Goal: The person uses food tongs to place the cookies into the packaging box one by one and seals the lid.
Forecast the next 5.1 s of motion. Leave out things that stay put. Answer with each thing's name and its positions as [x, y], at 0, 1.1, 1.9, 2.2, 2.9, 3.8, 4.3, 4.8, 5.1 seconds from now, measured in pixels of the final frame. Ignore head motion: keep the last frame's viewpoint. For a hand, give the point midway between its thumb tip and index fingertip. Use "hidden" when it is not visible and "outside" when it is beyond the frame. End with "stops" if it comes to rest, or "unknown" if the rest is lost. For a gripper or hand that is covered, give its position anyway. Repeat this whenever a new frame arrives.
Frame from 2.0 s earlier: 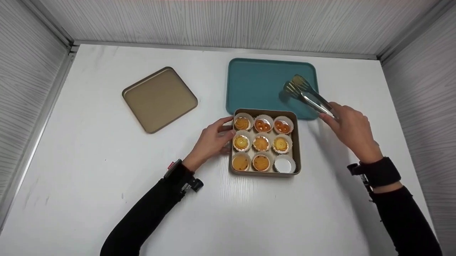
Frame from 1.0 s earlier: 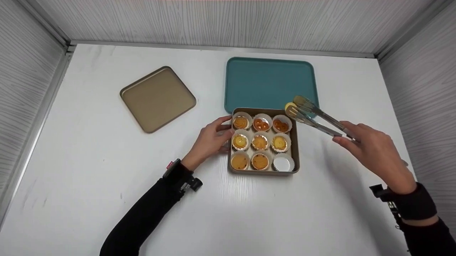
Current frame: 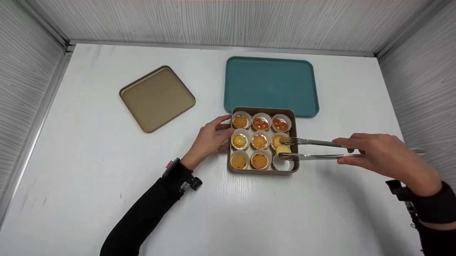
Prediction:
metal food tongs: [342, 151] [342, 152] [344, 121] [355, 106] [355, 115] [351, 122] stops
pale yellow round cookie: [284, 151] [281, 162] stops
left hand: [229, 120] [230, 120] [230, 120] [230, 120] [230, 120] [229, 120] [230, 119] [228, 120] [207, 110]
right hand: [333, 151] [328, 153] [341, 119] [353, 109] [353, 117] [346, 125] [346, 126] [338, 112] [324, 113]

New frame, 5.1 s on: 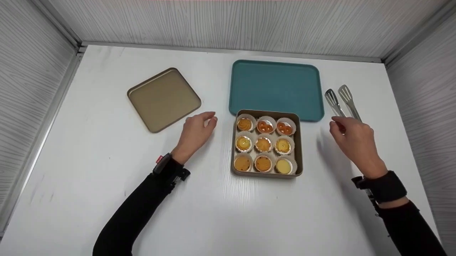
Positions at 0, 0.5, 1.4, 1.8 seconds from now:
square gold tin lid: [164, 100] [164, 99] [160, 104] [157, 92]
left hand: [213, 112] [144, 90] [123, 99] [130, 96]
right hand: [329, 117] [312, 122] [313, 123] [317, 120]

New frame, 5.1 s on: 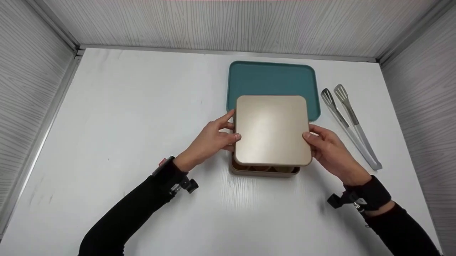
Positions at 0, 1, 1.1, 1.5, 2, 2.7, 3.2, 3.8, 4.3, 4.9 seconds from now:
square gold tin lid: [273, 130] [268, 137] [268, 138] stops
left hand: [234, 119] [233, 126] [234, 127] [234, 128] [233, 129] [232, 130] [232, 129] [253, 122] [254, 123] [254, 111]
right hand: [297, 128] [292, 136] [293, 137] [292, 137] [291, 137] [292, 138] [292, 137] [280, 120] [279, 121] [275, 112]

